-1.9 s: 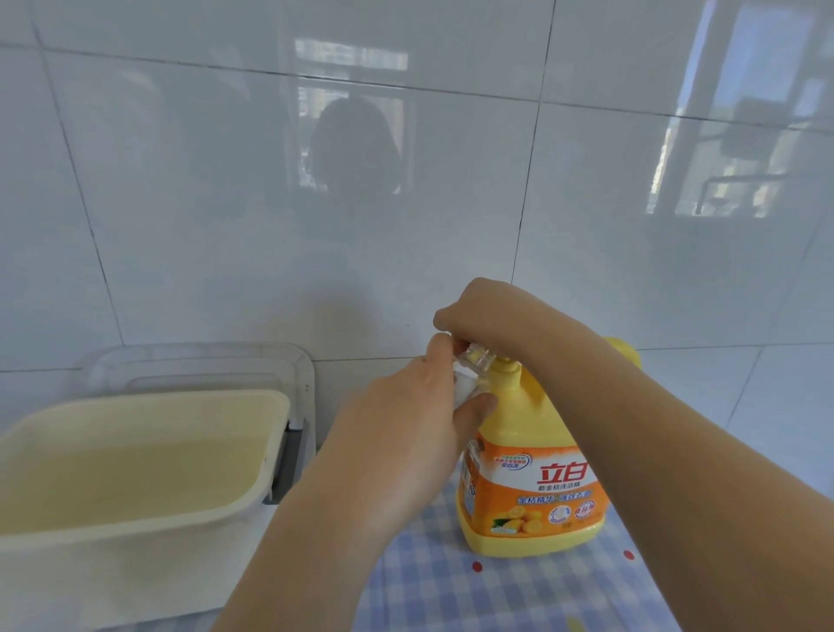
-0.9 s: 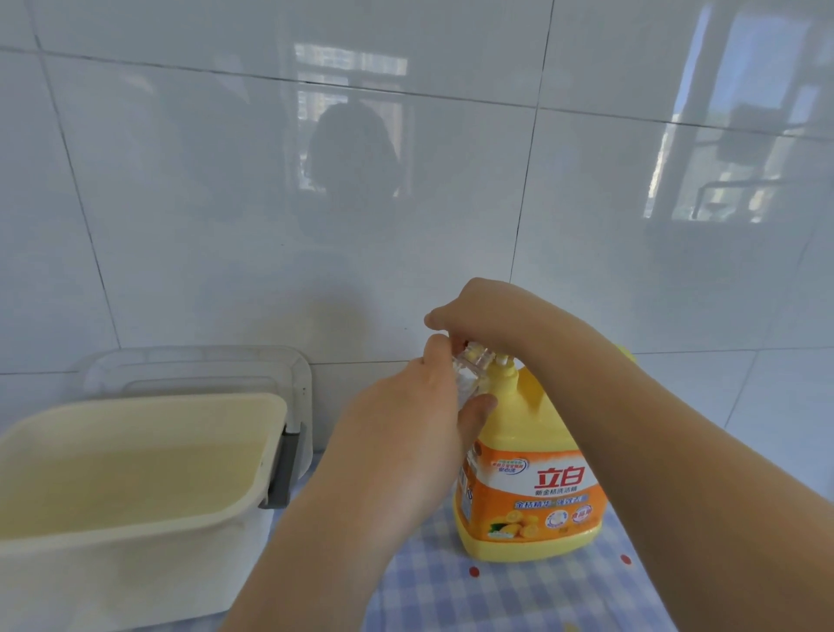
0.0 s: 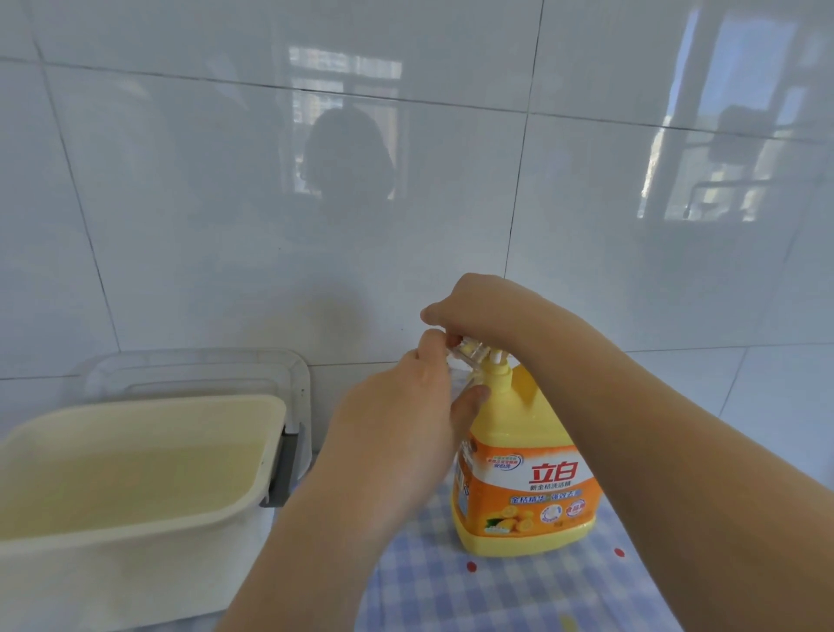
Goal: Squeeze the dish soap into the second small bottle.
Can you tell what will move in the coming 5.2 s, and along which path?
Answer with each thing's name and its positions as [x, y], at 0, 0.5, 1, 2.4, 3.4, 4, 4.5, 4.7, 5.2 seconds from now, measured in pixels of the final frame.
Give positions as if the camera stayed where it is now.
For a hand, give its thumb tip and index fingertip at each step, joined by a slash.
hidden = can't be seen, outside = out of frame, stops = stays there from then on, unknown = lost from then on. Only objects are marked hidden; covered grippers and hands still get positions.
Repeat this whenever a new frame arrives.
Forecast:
left hand: [491, 373]/[458, 344] [490, 375]/[459, 342] [489, 389]/[458, 359] [489, 381]/[457, 356] [493, 380]/[458, 350] [493, 382]/[458, 350] [489, 391]/[455, 369] [489, 392]/[455, 364] [490, 371]/[457, 343]
right hand: [443, 320]/[451, 333] [435, 321]/[448, 344] [426, 328]/[445, 353] [436, 321]/[448, 343] [432, 317]/[456, 339] [424, 323]/[449, 347] [428, 330]/[450, 348] [431, 332]/[453, 348] [439, 315]/[452, 338]

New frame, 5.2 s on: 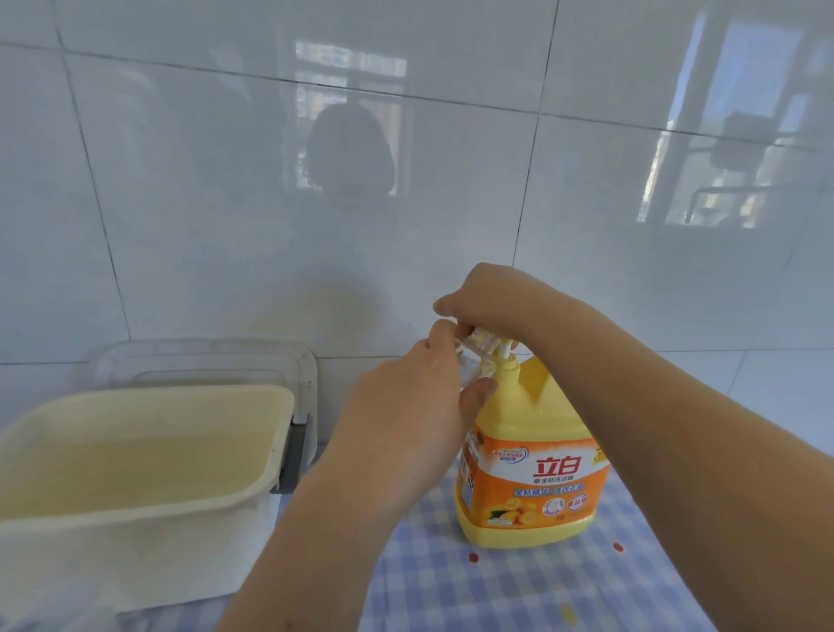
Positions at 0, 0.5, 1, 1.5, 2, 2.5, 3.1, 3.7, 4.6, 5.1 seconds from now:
left hand: [500, 364]/[467, 338] [497, 372]/[465, 340] [498, 381]/[464, 353] [499, 366]/[464, 340] [499, 371]/[467, 339] [498, 382]/[467, 355] [501, 368]/[467, 338] [504, 370]/[471, 340] [501, 377]/[467, 349] [504, 370]/[472, 337]
right hand: [449, 310]/[461, 333] [439, 316]/[453, 335] [441, 328]/[460, 338] [454, 312]/[461, 333] [444, 318]/[455, 336] [450, 328]/[461, 332] [456, 310]/[462, 329] stops

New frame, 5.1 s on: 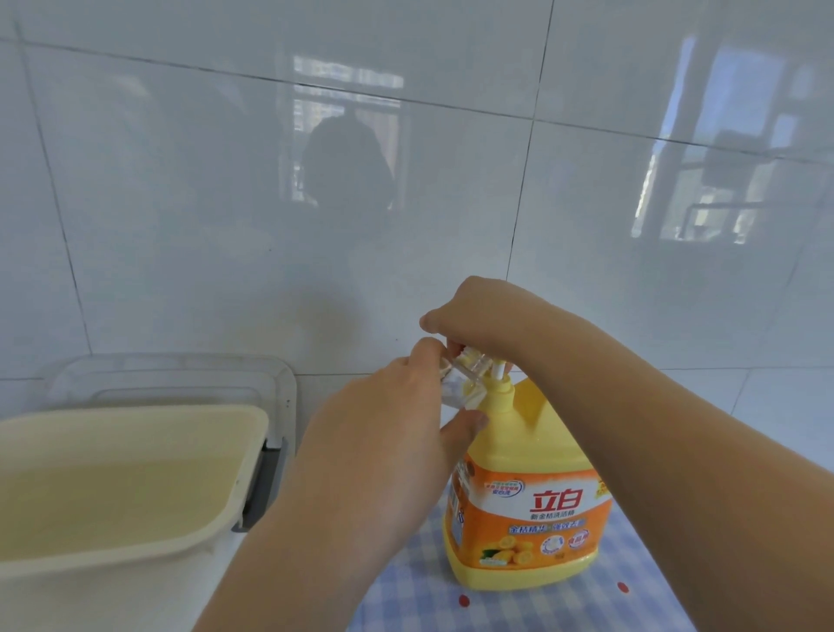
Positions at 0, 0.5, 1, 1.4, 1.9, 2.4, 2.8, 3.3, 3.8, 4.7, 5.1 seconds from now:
small clear square bottle: [453, 390] [455, 398] [454, 407] [453, 393] [456, 393] [452, 407] [455, 406] [457, 389] [456, 391] [456, 401] [456, 389]
left hand: [495, 393]/[461, 356] [494, 401]/[459, 365] [490, 412]/[460, 368] [496, 397]/[458, 360] [495, 395]/[461, 353] [493, 410]/[459, 370] [493, 404]/[456, 375] [495, 389]/[458, 356] [496, 391]/[459, 354] [492, 403]/[459, 373] [494, 390]/[458, 358]
right hand: [441, 326]/[450, 351] [437, 339]/[451, 355] [438, 345]/[453, 349] [443, 323]/[452, 344] [438, 328]/[449, 351] [436, 344]/[449, 355] [436, 343]/[448, 353] [442, 328]/[447, 352] [433, 330]/[448, 353] [434, 340]/[450, 353] [444, 325]/[448, 346]

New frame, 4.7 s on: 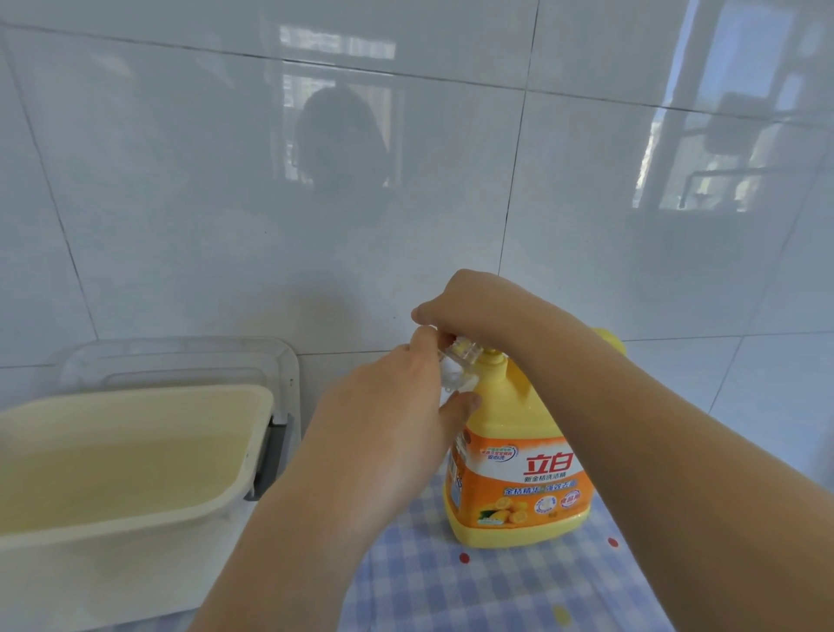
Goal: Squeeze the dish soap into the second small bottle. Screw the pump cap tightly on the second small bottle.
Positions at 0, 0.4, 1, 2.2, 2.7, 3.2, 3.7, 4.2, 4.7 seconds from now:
small clear square bottle: [451, 374] [451, 362] [453, 368] [452, 362] [452, 366] [450, 368] [450, 362] [433, 369] [401, 428]
left hand: [485, 374]/[454, 347] [487, 362]/[452, 333] [488, 369]/[454, 337] [485, 366]/[452, 335] [480, 370]/[450, 344] [479, 370]/[451, 348] [477, 362]/[449, 340] [467, 373]/[442, 334] [443, 423]/[415, 373]
right hand: [431, 317]/[445, 329] [439, 301]/[444, 322] [428, 313]/[446, 328] [435, 306]/[444, 326] [433, 309]/[445, 327] [432, 311]/[443, 322] [446, 291]/[442, 311] [471, 237]/[471, 264] [481, 250]/[472, 268]

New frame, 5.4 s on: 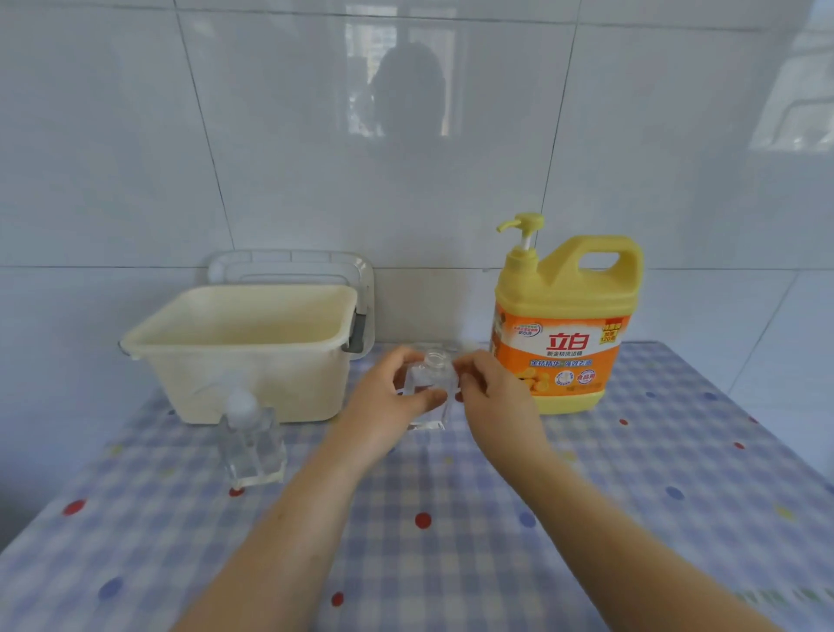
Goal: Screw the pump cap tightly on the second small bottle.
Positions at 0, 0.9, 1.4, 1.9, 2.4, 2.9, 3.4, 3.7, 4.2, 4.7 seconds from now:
small clear square bottle: [429, 391] [420, 412] stops
white pump cap with tube: [452, 340] [452, 340] [434, 343] [421, 345] [417, 317] [433, 318] [427, 334] [413, 343] [412, 354] [404, 365]
left hand: [445, 388]/[429, 357] [435, 408]/[418, 373] [424, 424]/[421, 381] [424, 423]/[421, 381] [425, 422]/[421, 379] [424, 421]/[421, 378] [423, 420]/[420, 378] [425, 419]/[419, 376] [426, 418]/[420, 376] [423, 424]/[408, 404]
right hand: [470, 372]/[450, 373] [459, 350]/[444, 342] [445, 346]/[443, 328] [442, 361]/[450, 356] [437, 330]/[434, 314] [445, 321]/[437, 310] [443, 349]/[434, 325] [429, 355]/[416, 337] [428, 360]/[397, 340] [424, 375]/[385, 340]

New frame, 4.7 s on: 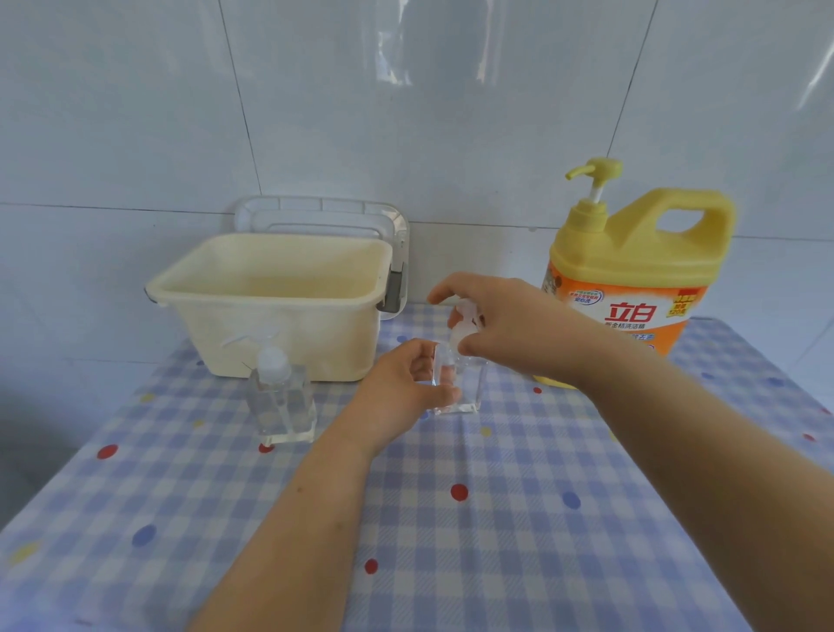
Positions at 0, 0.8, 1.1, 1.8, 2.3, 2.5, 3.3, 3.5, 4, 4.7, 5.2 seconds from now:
small clear square bottle: [457, 381] [457, 381] [456, 382] [457, 383] [456, 381] [455, 381] [458, 384] [458, 383] [457, 384] [445, 393] [393, 413]
white pump cap with tube: [464, 328] [464, 323] [464, 325] [465, 325] [462, 326] [461, 325] [466, 328] [465, 327] [464, 327] [451, 334] [392, 354]
left hand: [461, 392]/[447, 370] [461, 390]/[451, 361] [460, 389]/[452, 361] [461, 388]/[450, 352] [459, 389]/[454, 357] [456, 386]/[454, 355] [456, 386]/[458, 356] [455, 387]/[460, 355] [454, 384]/[460, 352] [444, 394]/[452, 366] [383, 416]/[396, 377]
right hand: [468, 340]/[427, 300] [439, 339]/[456, 280] [425, 345]/[446, 326] [431, 336]/[459, 333] [446, 347]/[443, 314] [441, 342]/[441, 323] [438, 343]/[468, 337] [446, 348]/[452, 341] [450, 339]/[463, 344] [434, 348]/[444, 358] [378, 371]/[385, 379]

